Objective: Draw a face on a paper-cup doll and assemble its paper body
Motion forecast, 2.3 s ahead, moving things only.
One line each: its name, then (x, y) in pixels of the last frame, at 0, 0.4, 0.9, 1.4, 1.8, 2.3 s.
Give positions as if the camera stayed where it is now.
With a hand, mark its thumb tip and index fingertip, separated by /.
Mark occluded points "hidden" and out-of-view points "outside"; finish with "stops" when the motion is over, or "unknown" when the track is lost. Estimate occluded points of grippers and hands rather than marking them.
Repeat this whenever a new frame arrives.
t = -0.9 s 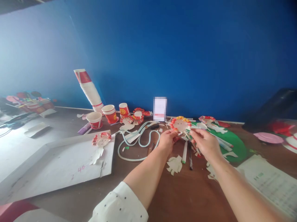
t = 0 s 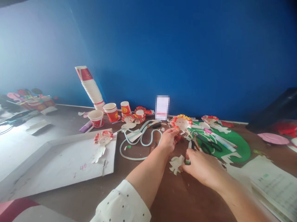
paper doll body cutout: (177, 164) (177, 167) (183, 155) (183, 146) (179, 148) (179, 148)
right hand: (186, 165)/(189, 162) (187, 163)/(183, 158) (188, 150)/(185, 147) (189, 144)/(187, 142) (213, 132)/(212, 133) (196, 142)/(191, 139)

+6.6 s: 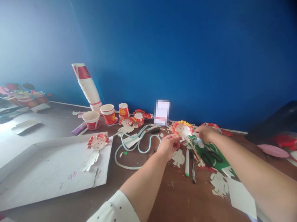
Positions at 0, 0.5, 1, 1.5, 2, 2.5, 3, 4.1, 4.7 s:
paper-cup doll head with red and yellow fringe: (182, 129) (182, 129) (178, 138) (184, 138) (186, 141) (186, 141) (186, 141) (189, 138) (187, 167)
white glue pen: (196, 134) (201, 124) (193, 148) (197, 150) (206, 149) (206, 149) (205, 150) (211, 152) (198, 154)
small white glue cap: hidden hidden (185, 140) (188, 144) hidden hidden hidden (167, 143) (167, 143)
left hand: (180, 135)/(178, 136) (180, 134)/(177, 137) (180, 137)/(179, 144) (187, 134)/(184, 143) (167, 133)/(167, 135) (180, 149)/(184, 148) (182, 149)/(186, 156) (184, 131)/(183, 132) (183, 157)/(185, 158)
right hand: (197, 134)/(196, 133) (199, 127)/(199, 129) (193, 151)/(191, 146) (195, 151)/(193, 146) (203, 148)/(202, 145) (206, 147)/(203, 150) (204, 147)/(201, 153) (211, 147)/(203, 149) (192, 160)/(192, 161)

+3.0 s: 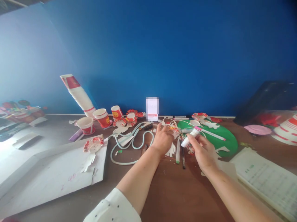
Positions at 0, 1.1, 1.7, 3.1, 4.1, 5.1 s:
paper-cup doll head with red and yellow fringe: (174, 131) (175, 128) (175, 154) (174, 152) (175, 162) (172, 158)
white glue pen: (190, 138) (195, 138) (185, 142) (189, 141) (188, 147) (185, 144)
left hand: (172, 140)/(175, 145) (170, 123)/(171, 124) (171, 146)/(174, 147) (176, 145)/(173, 145) (180, 157)/(177, 156) (178, 153)/(173, 152)
right hand: (188, 134)/(188, 141) (194, 133)/(189, 137) (179, 147)/(180, 149) (179, 144)/(183, 148) (180, 154)/(185, 157) (179, 148)/(182, 154)

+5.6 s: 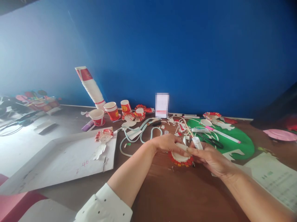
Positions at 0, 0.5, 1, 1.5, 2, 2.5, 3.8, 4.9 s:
paper-cup doll head with red and yellow fringe: (181, 156) (182, 160) (183, 161) (183, 161) (183, 161) (182, 151) (191, 131) (191, 132)
white glue pen: (197, 144) (195, 146) (193, 146) (193, 146) (194, 145) (213, 136) (203, 149) (201, 152)
left hand: (189, 159)/(183, 151) (189, 161)/(182, 155) (190, 162)/(184, 158) (189, 164)/(184, 159) (190, 165)/(186, 159) (191, 153)/(182, 149) (187, 137)/(189, 137) (184, 140)/(189, 139)
right hand: (188, 148)/(193, 152) (187, 150)/(189, 154) (187, 152)/(189, 155) (187, 153)/(190, 156) (188, 150)/(195, 154) (200, 136)/(200, 135) (205, 143)/(196, 139) (207, 146)/(195, 140)

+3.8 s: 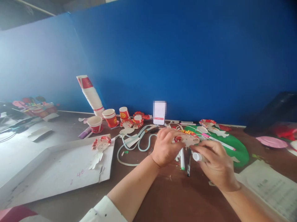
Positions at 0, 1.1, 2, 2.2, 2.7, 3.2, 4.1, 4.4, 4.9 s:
paper-cup doll head with red and yellow fringe: (187, 139) (188, 139) (188, 156) (187, 155) (186, 154) (185, 153) (186, 159) stops
white glue pen: (199, 157) (197, 160) (203, 148) (202, 148) (201, 148) (213, 143) (199, 147) (205, 146) (197, 149)
left hand: (184, 144)/(185, 145) (181, 148)/(186, 147) (186, 147)/(186, 147) (186, 148)/(186, 146) (186, 149)/(185, 147) (183, 148)/(182, 147) (185, 152)/(184, 149) stops
right hand: (201, 151)/(192, 147) (203, 154)/(192, 148) (193, 146)/(192, 148) (191, 147)/(191, 149) (190, 147)/(190, 148) (210, 138)/(201, 137) (190, 148)/(190, 144) (194, 146)/(195, 142) (189, 149)/(189, 146)

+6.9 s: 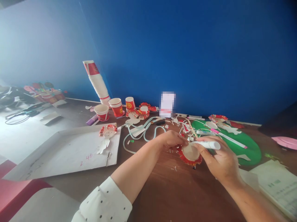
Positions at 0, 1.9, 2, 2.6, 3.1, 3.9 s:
paper-cup doll head with red and yellow fringe: (190, 153) (182, 144) (181, 143) (173, 133) (174, 132) (177, 134)
paper doll body cutout: hidden hidden hidden (181, 145) (179, 148) (199, 142)
white glue pen: (207, 145) (214, 141) (211, 146) hidden hidden (208, 155)
left hand: (188, 144)/(189, 145) (177, 137)/(172, 135) (174, 135)/(170, 133) (166, 128)/(162, 128) (167, 128)/(162, 128) (171, 129)/(166, 129)
right hand: (196, 144)/(197, 140) (211, 135)/(213, 135) (206, 137)/(210, 136) (184, 145)/(181, 139) (189, 153)/(180, 147) (205, 146)/(206, 145)

